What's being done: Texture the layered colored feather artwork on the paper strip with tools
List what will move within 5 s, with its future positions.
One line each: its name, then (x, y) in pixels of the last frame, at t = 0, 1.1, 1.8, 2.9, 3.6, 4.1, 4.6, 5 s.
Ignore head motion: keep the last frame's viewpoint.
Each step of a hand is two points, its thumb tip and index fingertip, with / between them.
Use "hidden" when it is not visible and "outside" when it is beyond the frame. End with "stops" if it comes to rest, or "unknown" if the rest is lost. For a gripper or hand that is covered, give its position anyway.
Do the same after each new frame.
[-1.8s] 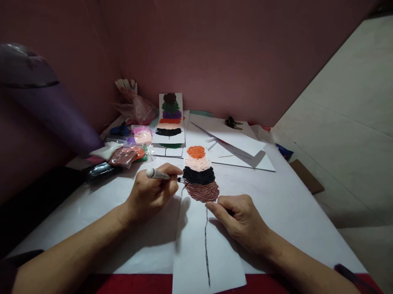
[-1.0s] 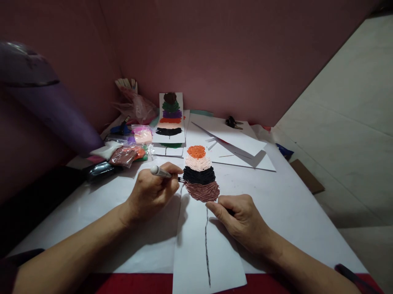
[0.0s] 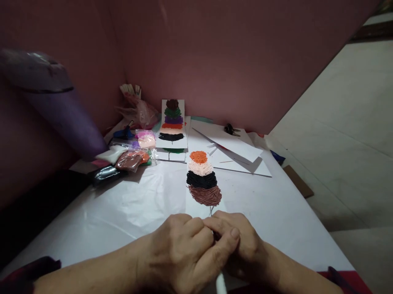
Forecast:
fork with white patterned handle: (219, 274) (217, 190) (217, 191) (231, 197) (264, 176) (258, 186) (261, 205) (257, 243)
left hand: (219, 254)/(239, 232) (206, 236)/(201, 241) (203, 236)/(201, 243) (203, 235)/(202, 241) (204, 230)/(202, 239) (213, 230)/(201, 244) (194, 195)/(194, 202) (205, 204)/(203, 213)
right hand: (212, 231)/(205, 237) (198, 184)/(193, 191) (199, 186)/(195, 194) (212, 189)/(204, 195) (232, 174)/(231, 176) (234, 175)/(228, 175) (234, 189)/(229, 190) (220, 228)/(210, 232)

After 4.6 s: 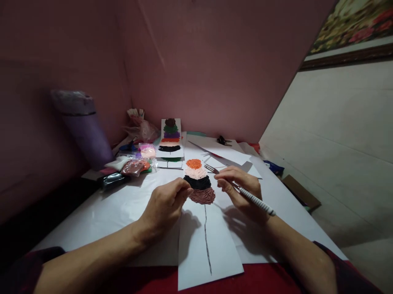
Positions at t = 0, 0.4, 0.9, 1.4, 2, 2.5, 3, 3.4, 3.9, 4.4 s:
fork with white patterned handle: (239, 189) (217, 230) (237, 181) (223, 191) (224, 194) (224, 187) stops
paper strip with orange, peach, black and brown clay feather: (204, 206) (198, 214) (205, 211) (206, 212) (206, 212) (202, 210) stops
left hand: (188, 188)/(188, 196) (196, 192)/(194, 203) (193, 189)/(191, 197) (194, 192)/(195, 199) (192, 192)/(199, 196) (188, 191)/(193, 194) (186, 191)/(189, 194) (187, 192)/(190, 195) (186, 189)/(190, 192) (186, 195)/(192, 201)
right hand: (219, 180)/(214, 180) (207, 209)/(198, 210) (222, 170)/(221, 173) (222, 177)/(219, 184) (222, 180)/(216, 182) (222, 180)/(216, 184) (224, 179)/(217, 181) (219, 208)/(213, 217) (215, 213)/(213, 225) (213, 213)/(213, 225)

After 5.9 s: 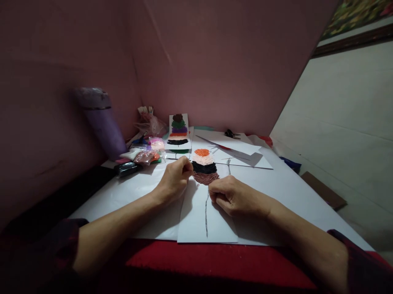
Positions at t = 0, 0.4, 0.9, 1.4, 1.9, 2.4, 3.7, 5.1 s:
clear bag of brown clay: (144, 158) (144, 158) (143, 151) (206, 169) (205, 170) (203, 175) stops
left hand: (189, 171)/(190, 172) (188, 173)/(195, 166) (144, 156)/(146, 159) (207, 170)/(203, 170) (205, 171)/(200, 170) (209, 179)/(202, 175) (206, 185)/(200, 192) (195, 184)/(191, 195)
right hand: (220, 196)/(219, 207) (219, 197)/(219, 207) (224, 190)/(219, 199) (218, 167)/(215, 164) (220, 168)/(217, 162) (212, 177)/(214, 181) (205, 185)/(207, 189) (218, 182)/(214, 187)

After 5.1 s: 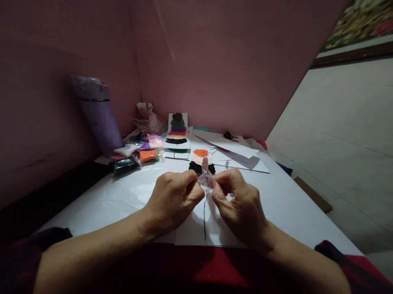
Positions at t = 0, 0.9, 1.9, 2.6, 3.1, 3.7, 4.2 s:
clear bag of brown clay: (205, 179) (204, 178) (200, 181) (200, 183) (199, 184) (200, 182) (201, 181)
left hand: (196, 185)/(191, 196) (204, 172)/(206, 166) (203, 170)/(200, 172) (200, 168)/(202, 177) (203, 170)/(202, 175) (203, 169)/(202, 169) (209, 184)/(205, 169)
right hand: (219, 183)/(216, 189) (214, 179)/(207, 170) (213, 181)/(206, 177) (211, 182)/(203, 174) (208, 188)/(200, 179) (213, 188)/(201, 177) (208, 183)/(204, 185)

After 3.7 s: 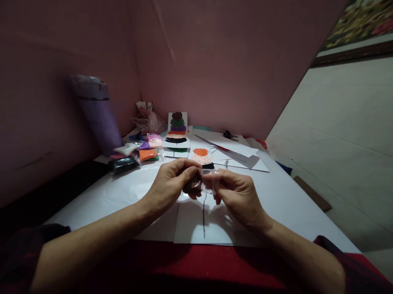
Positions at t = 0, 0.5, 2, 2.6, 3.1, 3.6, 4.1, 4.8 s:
left hand: (203, 167)/(202, 168) (209, 183)/(204, 168) (206, 176)/(200, 182) (205, 170)/(200, 179) (202, 171)/(200, 178) (198, 168)/(197, 175) (202, 169)/(197, 175) (207, 172)/(200, 178)
right hand: (213, 186)/(201, 176) (207, 182)/(203, 184) (204, 181)/(200, 171) (204, 183)/(204, 181) (202, 185)/(205, 186) (202, 185)/(200, 182) (203, 182)/(208, 186) (200, 184)/(204, 187)

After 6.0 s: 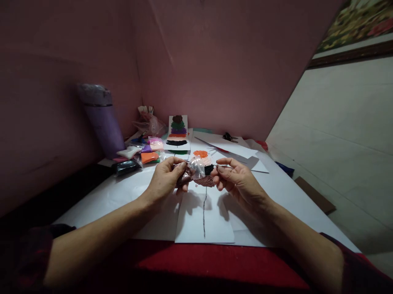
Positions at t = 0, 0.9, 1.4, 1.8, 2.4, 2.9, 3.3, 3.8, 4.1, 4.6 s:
clear bag of brown clay: (192, 171) (195, 174) (196, 175) (197, 179) (197, 181) stops
left hand: (193, 161)/(186, 165) (195, 164)/(191, 167) (198, 165)/(194, 167) (201, 168)/(197, 170) (203, 167)/(198, 172) (206, 170)/(200, 174) (207, 178)/(196, 174) (207, 178)/(198, 176) (204, 172)/(197, 173) (204, 173)/(199, 176)
right hand: (215, 165)/(217, 164) (217, 162)/(212, 168) (214, 169)/(212, 174) (203, 179)/(198, 180) (200, 186)/(197, 184) (202, 180)/(209, 184) (203, 180)/(201, 176) (201, 185)/(202, 186) (202, 185)/(199, 179) (201, 191)/(204, 192)

